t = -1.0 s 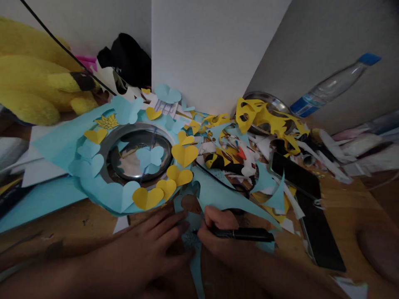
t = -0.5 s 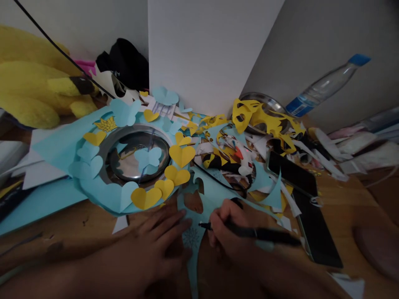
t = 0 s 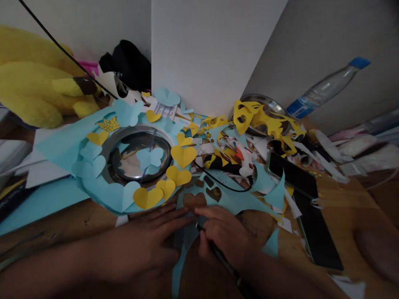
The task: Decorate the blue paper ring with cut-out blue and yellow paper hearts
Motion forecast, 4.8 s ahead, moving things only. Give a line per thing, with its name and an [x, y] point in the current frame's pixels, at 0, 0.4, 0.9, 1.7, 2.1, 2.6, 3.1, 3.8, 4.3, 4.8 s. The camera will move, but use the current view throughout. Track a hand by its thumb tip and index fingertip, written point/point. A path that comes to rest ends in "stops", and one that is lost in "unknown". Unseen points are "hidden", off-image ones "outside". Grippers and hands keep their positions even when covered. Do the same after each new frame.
black pen: [223, 259] [246, 243] [248, 257] [227, 236] [228, 233] [228, 234] [230, 231] [239, 261] hidden hidden
blue paper scrap with cut-outs and snowflake drawing: [217, 202] [213, 196] [223, 208] [231, 212] [232, 212] [233, 213] [233, 215] [206, 243] [210, 257] [213, 268]
left hand: [172, 267]/[172, 261] [173, 295]/[192, 246] outside/[191, 268] [172, 282]/[188, 265] [169, 281]/[190, 265] [167, 279]/[188, 266] [173, 267]/[190, 263] [172, 260]/[184, 258] [172, 252]/[185, 244] [176, 284]/[191, 251]
right hand: [202, 232]/[202, 245] [211, 214]/[217, 223] [199, 242]/[210, 246] [198, 227]/[208, 236] [198, 224]/[211, 234] [202, 226]/[212, 234] [202, 227]/[212, 232] [218, 263]/[210, 234] unknown

